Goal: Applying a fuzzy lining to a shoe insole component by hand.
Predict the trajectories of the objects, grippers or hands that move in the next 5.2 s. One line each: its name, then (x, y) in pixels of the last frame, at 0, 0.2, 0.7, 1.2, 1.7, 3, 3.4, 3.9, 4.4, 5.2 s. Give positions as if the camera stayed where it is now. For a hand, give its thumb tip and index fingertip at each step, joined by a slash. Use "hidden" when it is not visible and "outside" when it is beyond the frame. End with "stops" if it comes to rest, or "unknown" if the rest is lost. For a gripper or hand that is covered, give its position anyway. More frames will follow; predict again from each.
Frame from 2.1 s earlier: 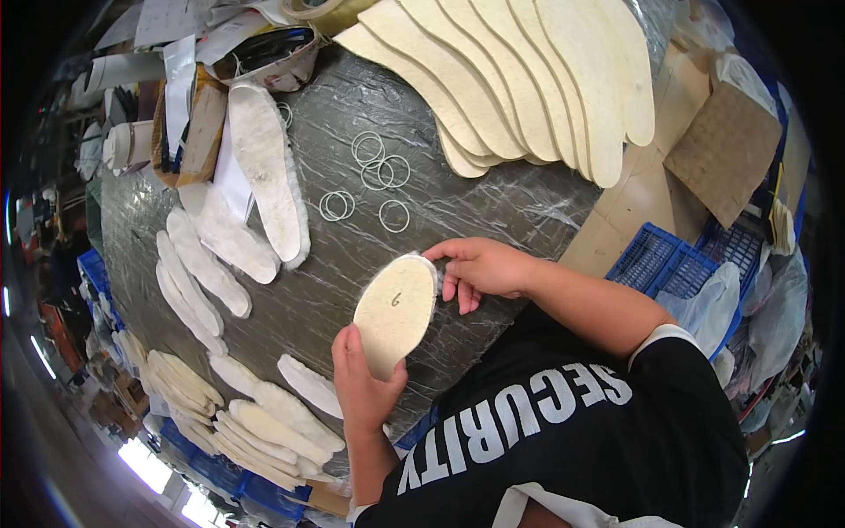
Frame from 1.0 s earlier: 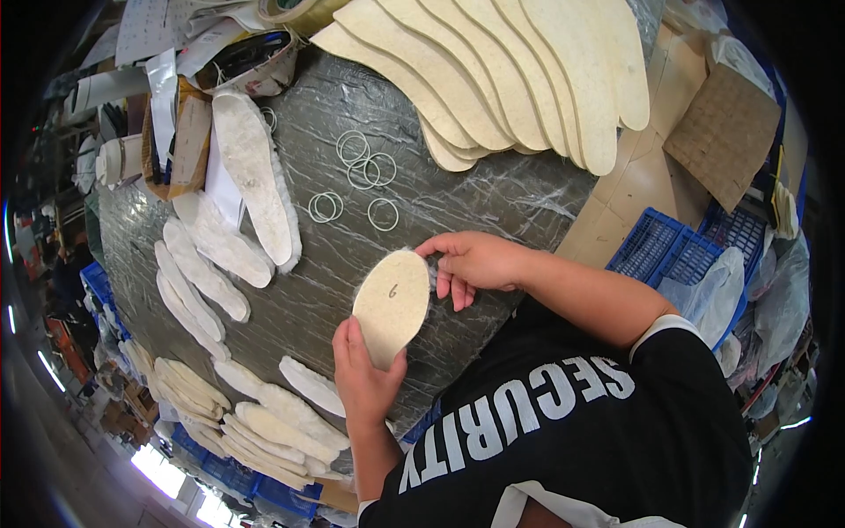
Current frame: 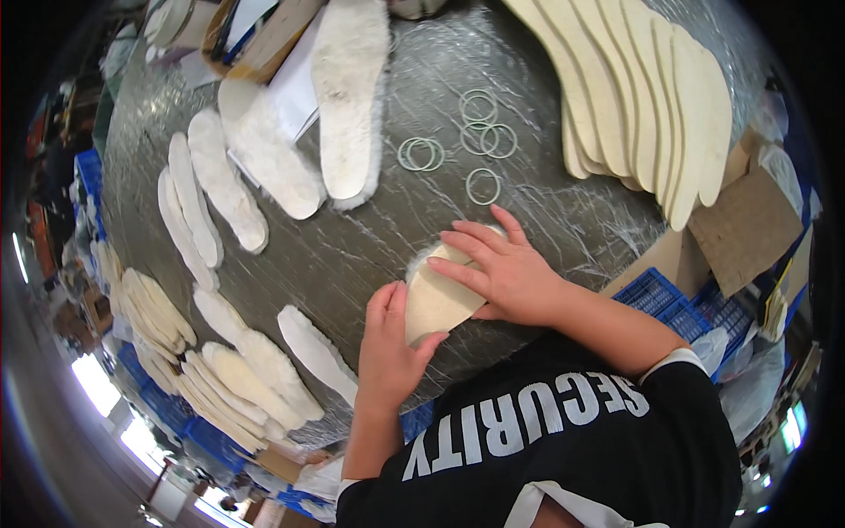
cream felt insole marked 6: (442, 293) (439, 298) (442, 296) (438, 302) (433, 289) (421, 318) (422, 318) (422, 314) (426, 296) (407, 336)
white fuzzy insole lining: (420, 263) (410, 275) (412, 278) (400, 296) (379, 320) (383, 318) (386, 319) (384, 325) (374, 335) (380, 348)
left hand: (435, 334)/(401, 285) (404, 337)/(383, 315) (401, 320)/(397, 315) (393, 340)/(387, 331) (371, 336)/(376, 327) (390, 339)/(397, 336) (397, 344)/(402, 343) (393, 345)/(391, 348) (383, 344)/(377, 347) (420, 358)/(388, 332)
right hand: (481, 317)/(431, 267) (490, 316)/(440, 267) (495, 313)/(449, 269) (460, 330)/(419, 294) (406, 334)/(399, 329) (414, 309)/(411, 299) (415, 310)/(411, 303) (416, 311)/(406, 306) (388, 340)/(382, 318) (373, 331)/(382, 321)

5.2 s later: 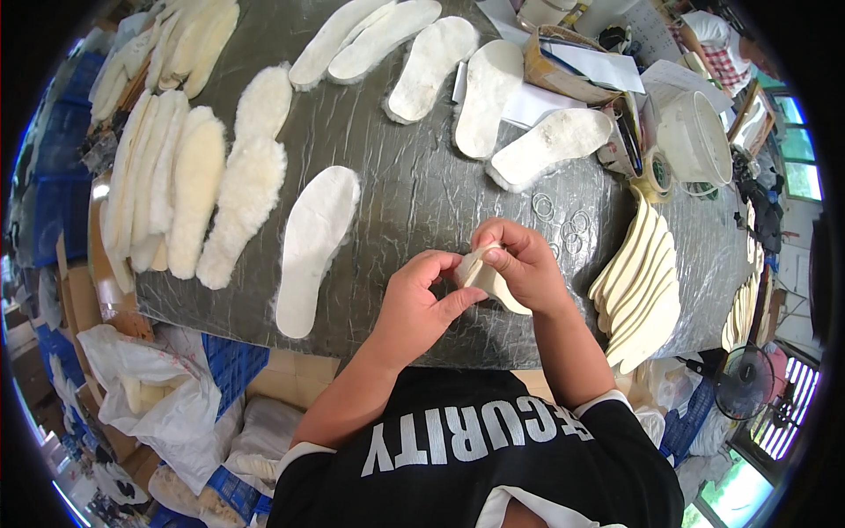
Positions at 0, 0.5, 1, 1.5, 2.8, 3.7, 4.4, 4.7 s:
cream felt insole marked 6: (492, 279) (524, 288) (537, 251) (530, 271) (465, 286) (457, 283) (445, 288) (462, 285)
white fuzzy insole lining: (469, 268) (507, 275) (534, 252) (525, 267) (472, 307) (459, 303) (429, 302) (437, 304)
left hand: (482, 301)/(465, 266) (502, 304)/(489, 276) (543, 303)/(524, 277) (525, 318)/(514, 288) (462, 302)/(466, 298) (429, 311)/(421, 276) (409, 321)/(414, 305) (406, 314)/(416, 299)
right hand: (481, 254)/(478, 255) (529, 242)/(519, 248) (588, 215)/(569, 220) (591, 238)/(571, 231) (527, 283)/(531, 265) (426, 273)/(423, 252) (448, 312)/(451, 306) (448, 306)/(450, 303)

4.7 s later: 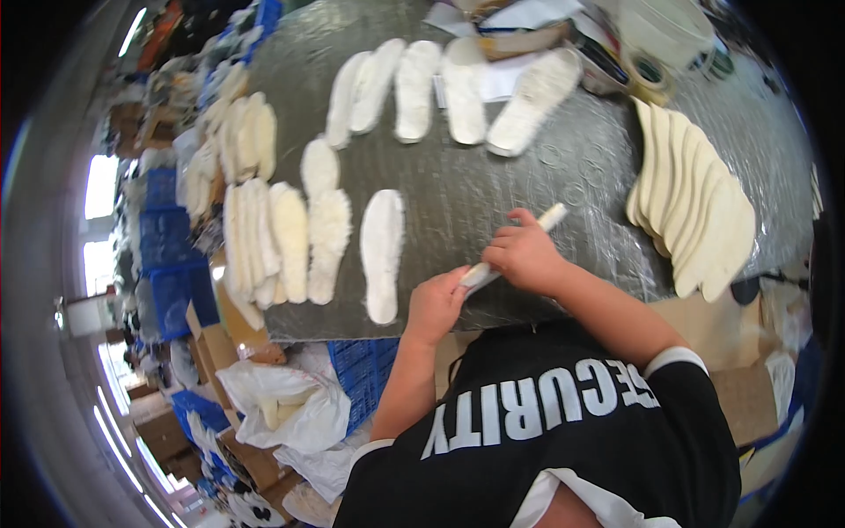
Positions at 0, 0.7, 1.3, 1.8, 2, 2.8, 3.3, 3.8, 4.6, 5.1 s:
cream felt insole marked 6: (508, 251) (408, 232) (323, 220) stops
white fuzzy insole lining: (491, 273) (410, 242) (344, 219) stops
white fuzzy insole lining: (382, 253) (382, 253) (483, 259) (503, 263) (503, 263) (503, 263) (540, 268) stops
cream felt insole marked 6: (730, 240) (730, 240) (730, 240) (731, 244) (738, 236) (517, 223) (509, 258) stops
left hand: (462, 285)/(468, 272) (278, 241)/(285, 232) (453, 255)/(456, 228) (630, 281)/(653, 269) (656, 277)/(675, 261) (476, 279)/(462, 219) (467, 307)/(467, 257) (466, 305)/(469, 257) stops
right hand: (493, 270)/(492, 266) (487, 285)/(480, 275) (542, 274)/(544, 269) (695, 281)/(698, 278) (751, 275)/(752, 274) (550, 294)/(543, 275) (540, 280)/(526, 260) (539, 278)/(525, 260) (540, 279)/(525, 258) (538, 293)/(531, 279)

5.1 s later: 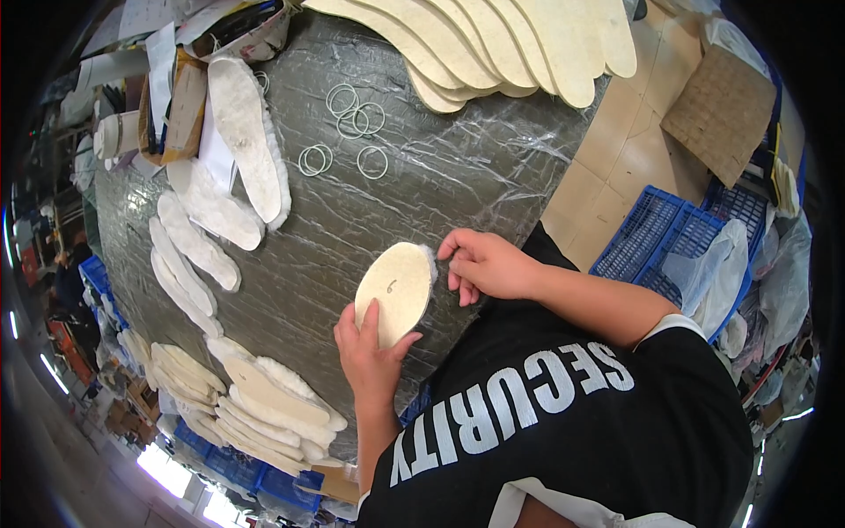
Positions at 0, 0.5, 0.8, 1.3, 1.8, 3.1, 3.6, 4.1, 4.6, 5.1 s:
white fuzzy insole lining: (430, 265) (433, 266) (434, 265) (433, 260) (358, 298) (328, 357) (302, 388) (302, 393) (305, 389) (332, 376)
cream felt insole marked 6: (393, 293) (396, 294) (398, 293) (397, 293) (369, 320) (329, 380) (330, 384) (330, 388) (333, 382) (347, 383)
left hand: (415, 337)/(374, 305) (420, 336)/(377, 304) (421, 335)/(378, 303) (426, 327)/(384, 298) (409, 339)/(368, 317) (359, 342)/(360, 337) (353, 350)/(358, 349) (355, 353)/(361, 352) (368, 351)/(366, 350) (382, 361)/(370, 362)
right hand: (458, 269)/(440, 261) (450, 309)/(430, 299) (451, 308)/(429, 297) (453, 310)/(440, 306) (450, 308)/(383, 281) (363, 334)/(365, 326) (359, 314)/(357, 311) (360, 315)/(358, 312) (365, 316)/(356, 309) (401, 341)/(366, 314)

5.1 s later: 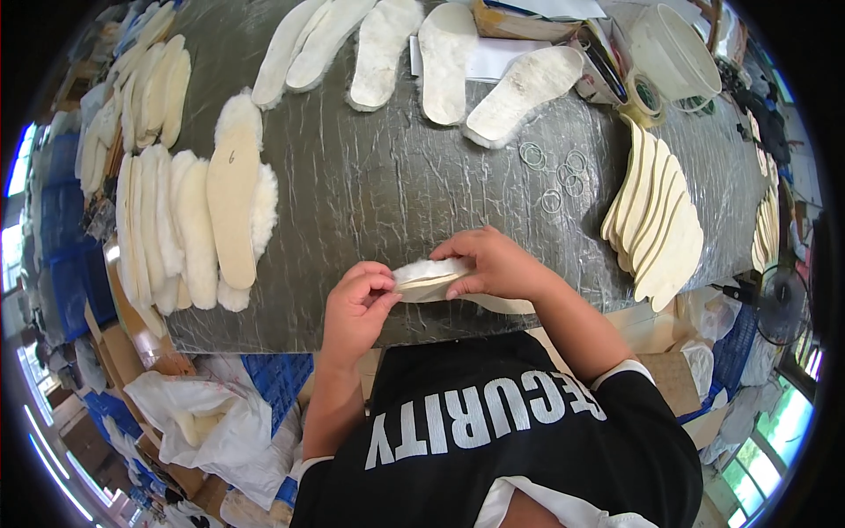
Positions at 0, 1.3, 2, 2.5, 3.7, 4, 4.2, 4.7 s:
white fuzzy insole lining: (429, 269) (427, 259) (485, 328) (495, 343) (454, 288) (463, 301) (417, 286) (320, 250)
cream felt insole marked 6: (456, 289) (449, 287) (486, 313) (495, 329) hidden hidden hidden hidden
left hand: (394, 299)/(391, 290) (384, 270)/(380, 257) (443, 314)/(434, 285) (470, 329)/(472, 311) (442, 293)/(435, 251) (419, 314)/(412, 297) (381, 320)/(369, 299) (290, 286)/(289, 277)
right hand: (448, 302)/(435, 257) (445, 284)/(447, 265) (449, 282)/(433, 300) (447, 296)/(435, 311) (453, 334)/(452, 259) (497, 274)/(501, 242) (504, 256)/(509, 240) (496, 142)/(499, 124)

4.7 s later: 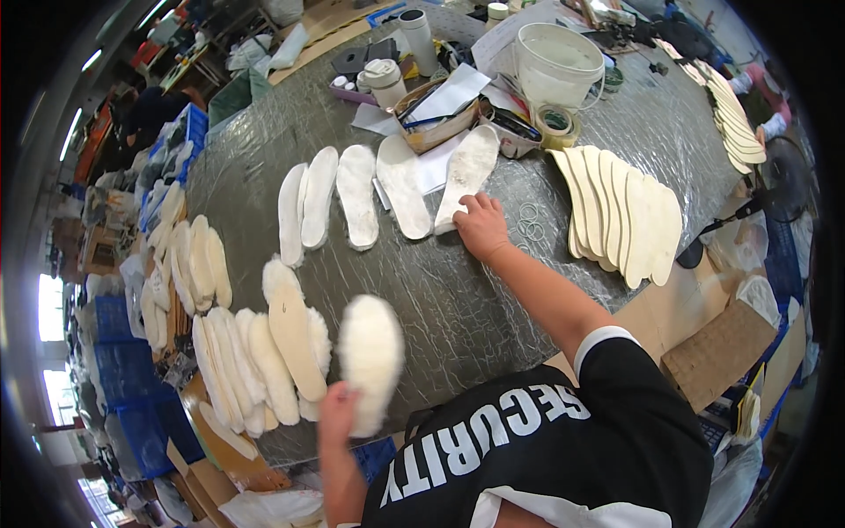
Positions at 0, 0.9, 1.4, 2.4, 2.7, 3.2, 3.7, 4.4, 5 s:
white fuzzy insole lining: (370, 359) (277, 349) stops
white fuzzy insole lining: (466, 176) (443, 337) (450, 334) (450, 334) (452, 334) (485, 314) stops
cream felt insole marked 6: hidden (647, 226) (655, 213) (412, 312) (414, 327) (456, 319) stops
left hand: (355, 392)/(352, 386) (415, 316)/(415, 305) (533, 308)/(535, 295) (438, 342)/(413, 307) (432, 365)/(386, 338) (451, 369)/(426, 338) (452, 369)/(434, 333) unknown
right hand: (464, 230)/(460, 216) (590, 287)/(600, 277) (665, 240)/(662, 238) (531, 345)/(521, 320) (494, 315)/(478, 300) (496, 317)/(478, 308) stops

